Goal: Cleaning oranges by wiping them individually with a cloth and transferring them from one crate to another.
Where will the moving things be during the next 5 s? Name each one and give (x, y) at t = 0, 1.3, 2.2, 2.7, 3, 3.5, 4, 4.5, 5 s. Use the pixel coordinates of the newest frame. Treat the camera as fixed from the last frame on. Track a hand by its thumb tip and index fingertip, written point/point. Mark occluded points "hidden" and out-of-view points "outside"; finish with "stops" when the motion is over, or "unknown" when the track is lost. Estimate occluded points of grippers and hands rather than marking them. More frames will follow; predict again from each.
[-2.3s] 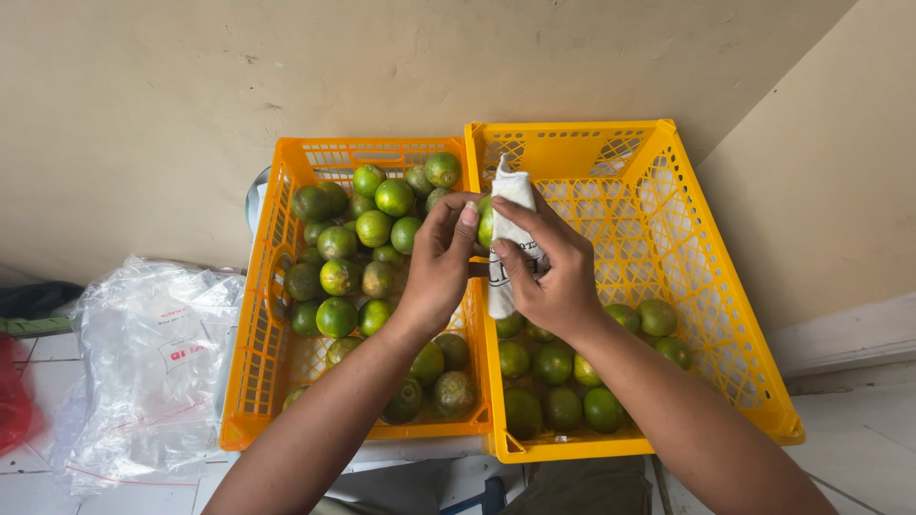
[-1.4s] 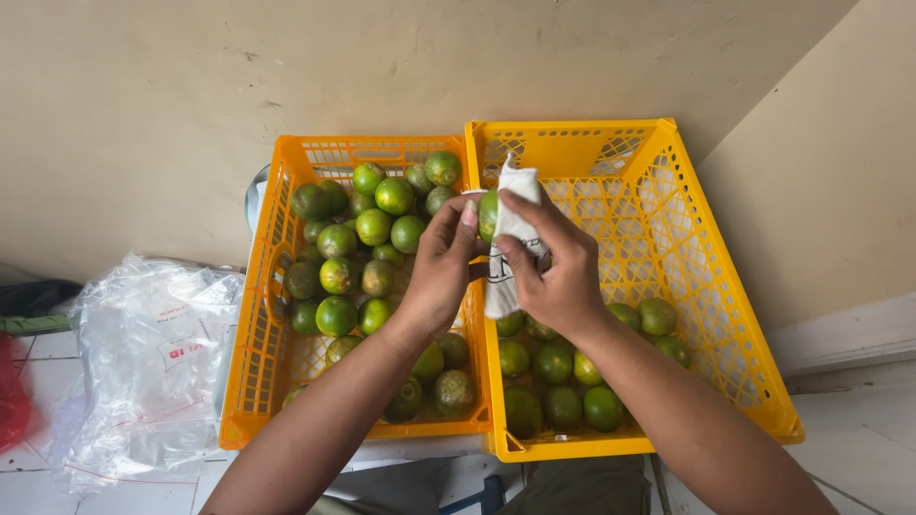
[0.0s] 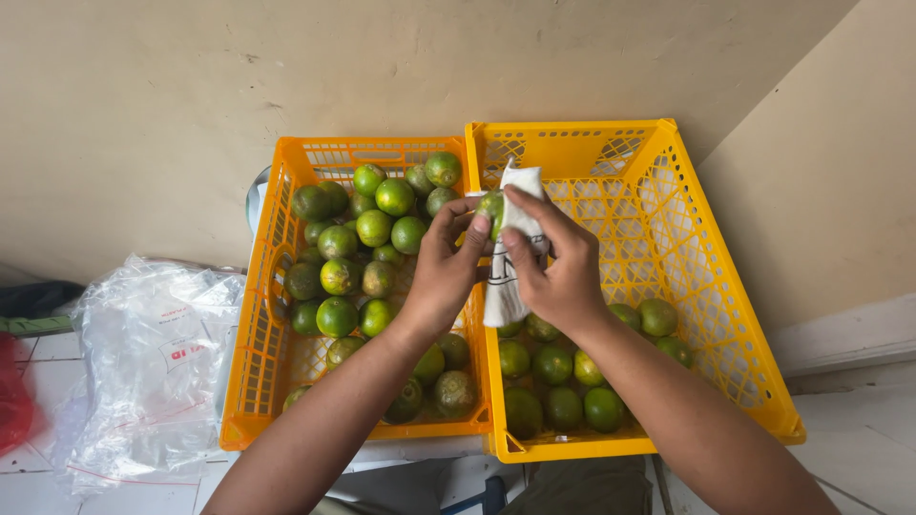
green orange: (494, 216) (509, 233) (498, 224) (491, 220) (506, 221) stops
white cloth with black print: (511, 243) (521, 270) (511, 252) (505, 250) (518, 259) stops
left hand: (479, 217)/(486, 203) (513, 250)/(517, 202) (490, 222)/(501, 198) (479, 213)/(489, 203) (492, 226)/(501, 195) (503, 244)/(507, 201) stops
right hand: (513, 231)/(506, 193) (545, 212)/(513, 190) (513, 227)/(499, 195) (502, 234)/(490, 202) (534, 219)/(515, 186) (535, 215)/(513, 192) (535, 217)/(518, 188) (540, 216)/(519, 189) (542, 214)/(514, 190)

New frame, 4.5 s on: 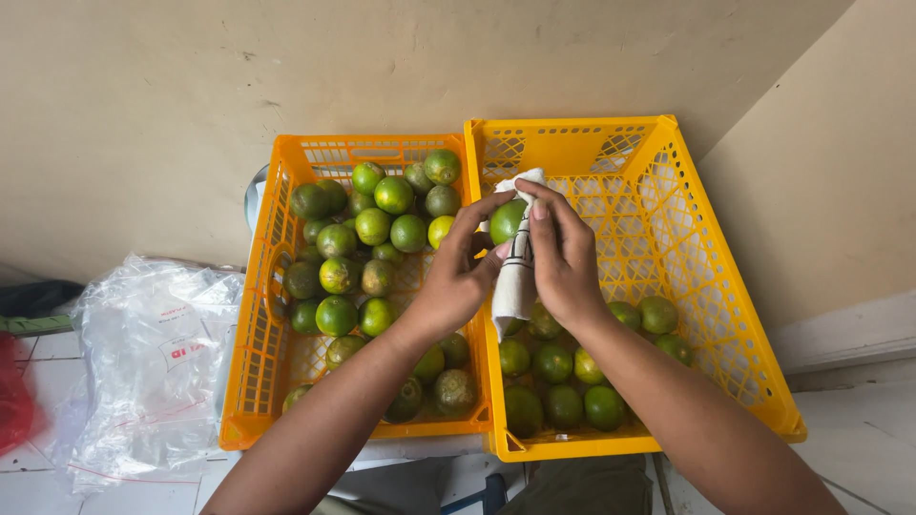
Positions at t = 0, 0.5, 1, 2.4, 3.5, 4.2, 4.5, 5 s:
green orange: (508, 222) (507, 224) (498, 213) (498, 223) (487, 217) (512, 218) (493, 217) (506, 213)
left hand: (505, 240)/(508, 189) (504, 235)/(508, 193) (497, 224)/(494, 189) (505, 232)/(498, 195) (471, 212)/(479, 199) (513, 243)/(502, 187) (484, 222)/(488, 188) (500, 227)/(503, 190)
right hand: (539, 212)/(518, 184) (541, 210)/(513, 185) (527, 224)/(514, 185) (534, 214)/(509, 191) (497, 234)/(498, 192) (536, 212)/(520, 180) (510, 223)/(502, 186) (536, 211)/(517, 185)

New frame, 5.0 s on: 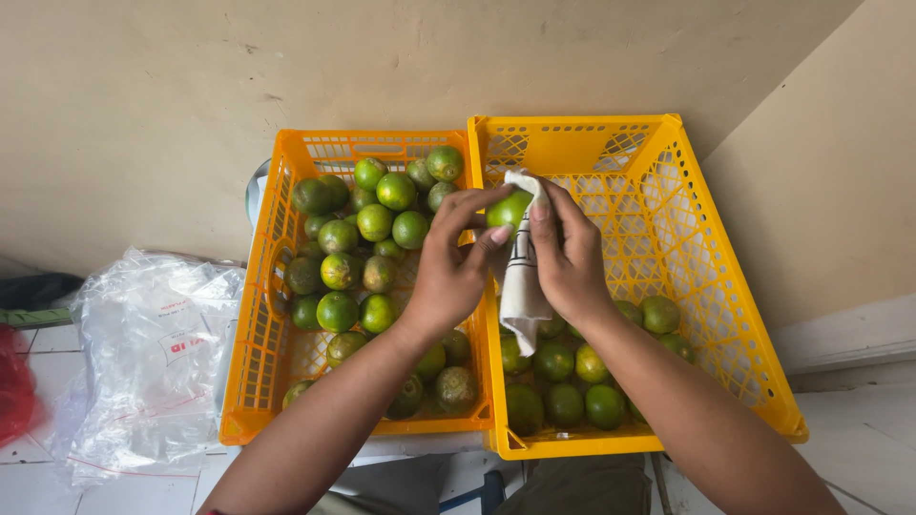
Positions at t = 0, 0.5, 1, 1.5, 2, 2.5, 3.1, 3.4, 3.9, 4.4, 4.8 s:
green orange: (508, 210) (509, 212) (506, 212) (510, 223) (511, 221) (515, 217) (515, 218) (496, 203) (496, 210) (496, 213) (522, 223)
white cloth with black print: (522, 262) (520, 260) (514, 260) (523, 265) (521, 263) (524, 259) (526, 261) (518, 236) (516, 236) (515, 240) (530, 264)
left hand: (501, 224)/(505, 187) (506, 229)/(499, 184) (500, 225)/(500, 182) (515, 237)/(519, 197) (509, 238)/(512, 195) (510, 233)/(523, 195) (517, 238)/(528, 200) (491, 218)/(487, 181) (488, 221)/(491, 195) (490, 216)/(492, 195) (522, 244)/(522, 203)
right hand: (538, 208)/(519, 182) (541, 208)/(521, 184) (531, 210)/(516, 183) (546, 207)/(520, 190) (541, 208)/(521, 188) (544, 207)/(526, 185) (548, 206)/(529, 186) (509, 225)/(510, 187) (504, 225)/(505, 187) (506, 225)/(509, 185) (560, 199)/(524, 186)

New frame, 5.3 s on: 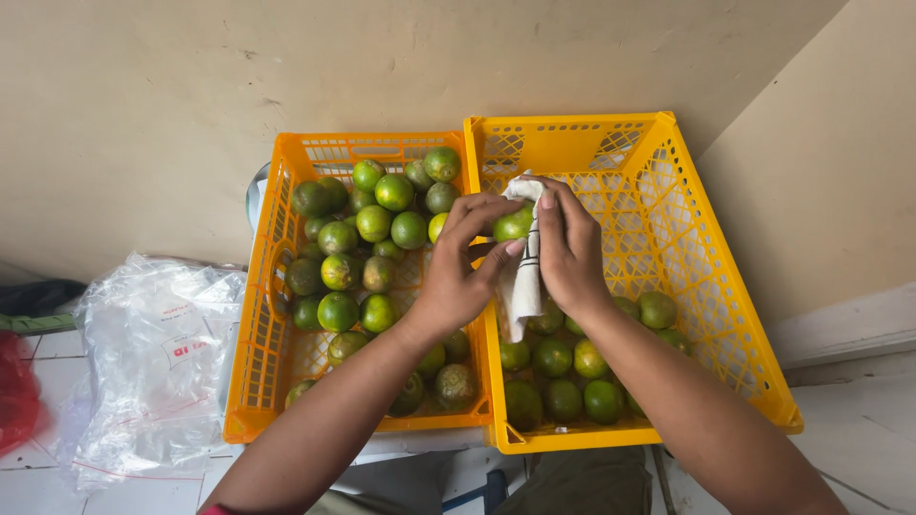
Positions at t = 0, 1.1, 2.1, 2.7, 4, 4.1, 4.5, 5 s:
green orange: (514, 223) (501, 210) (491, 209) (496, 220) (483, 214) (489, 213) (481, 218) (483, 205)
white cloth with black print: (525, 259) (509, 246) (512, 244) (524, 252) (503, 237) (506, 236) (502, 244) (509, 244)
left hand: (518, 239)/(520, 201) (497, 223)/(498, 185) (473, 214)/(482, 198) (485, 216)/(489, 194) (464, 204)/(484, 193) (468, 206)/(485, 193) (454, 206)/(475, 196) (485, 213)/(475, 178)
right hand: (549, 200)/(524, 183) (527, 217)/(524, 174) (501, 218)/(498, 184) (530, 205)/(513, 196) (489, 231)/(487, 187) (492, 229)/(491, 187) (492, 231)/(484, 198) (500, 225)/(494, 170)

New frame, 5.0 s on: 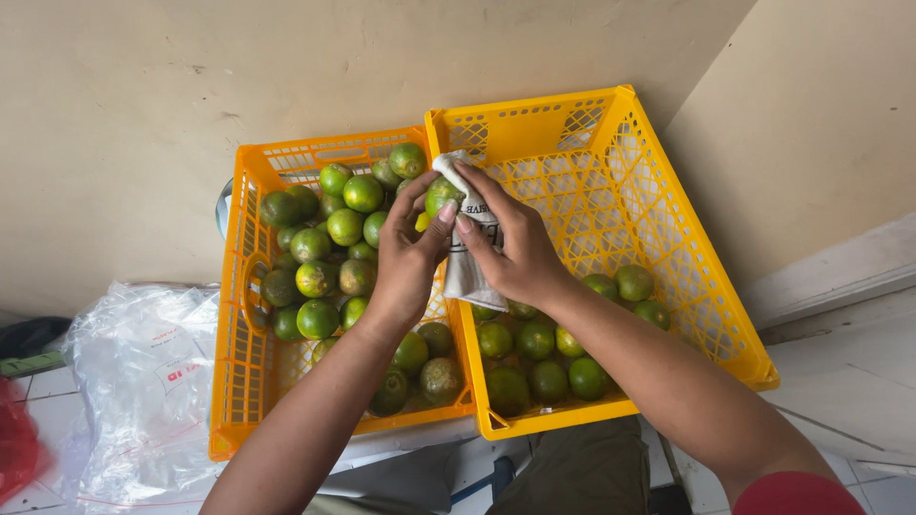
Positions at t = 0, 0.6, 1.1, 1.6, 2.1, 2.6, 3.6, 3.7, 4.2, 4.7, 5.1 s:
green orange: (445, 199) (444, 195) (443, 201) (445, 215) (453, 217) (458, 207) (470, 214) (456, 219) (461, 209) (468, 210) (449, 214)
white cloth with black print: (472, 235) (473, 229) (466, 220) (464, 233) (465, 232) (467, 240) (474, 250) (464, 234) (469, 243) (468, 258) (471, 245)
left hand: (448, 207)/(437, 173) (442, 204)/(435, 168) (424, 203)/(432, 183) (424, 197)/(445, 198) (433, 205)/(444, 203) (442, 208)/(446, 193) (465, 219)/(464, 190) (442, 206)/(452, 195) (447, 216)/(456, 198) (458, 221)/(449, 209) (455, 217)/(442, 204)
right hand: (460, 217)/(450, 163) (462, 211)/(455, 169) (453, 220)/(448, 171) (453, 231)/(439, 192) (455, 223)/(444, 192) (464, 217)/(456, 187) (484, 210)/(473, 187) (450, 232)/(447, 200) (460, 221)/(459, 187) (479, 209)/(466, 178) (479, 210)/(464, 199)

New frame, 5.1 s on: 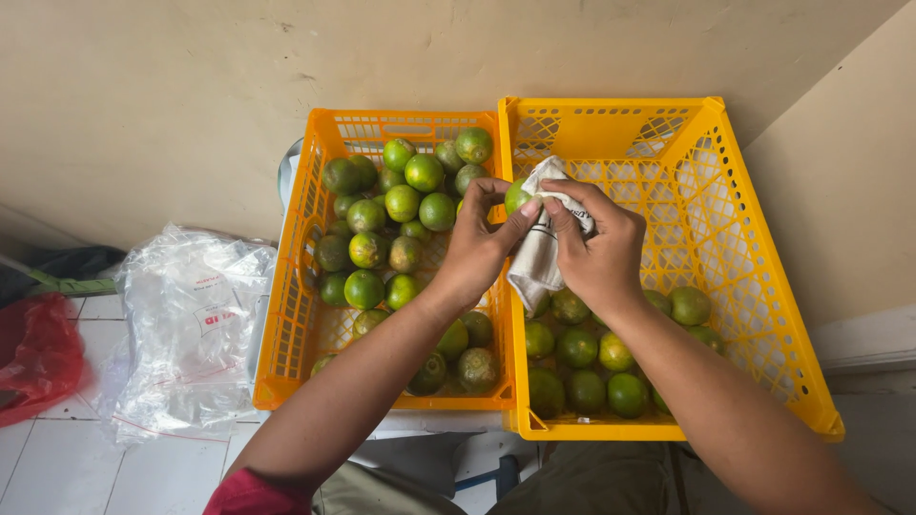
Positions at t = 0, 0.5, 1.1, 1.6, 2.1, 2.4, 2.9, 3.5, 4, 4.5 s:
green orange: (522, 199) (544, 200) (525, 203) (524, 199) (517, 203) (536, 205) stops
white cloth with black print: (544, 233) (558, 233) (540, 232) (539, 225) (535, 220) (560, 228) (559, 229) (557, 229) (568, 236) (558, 231)
left hand: (528, 203)/(512, 188) (531, 205)/(538, 175) (527, 200)/(518, 191) (513, 195)/(516, 181) (497, 193)/(515, 186) (521, 195)/(535, 184) (518, 193)/(535, 176) (515, 192)/(535, 173) (536, 205)/(540, 175) (527, 201)/(535, 171)
right hand: (558, 199)/(544, 185) (584, 187)/(558, 152) (551, 206)/(532, 181) (543, 208)/(531, 168) (522, 224)/(523, 176) (577, 196)/(563, 177) (568, 197)/(561, 183) (565, 198)/(560, 185) (581, 187)/(570, 171) (572, 196)/(564, 178)

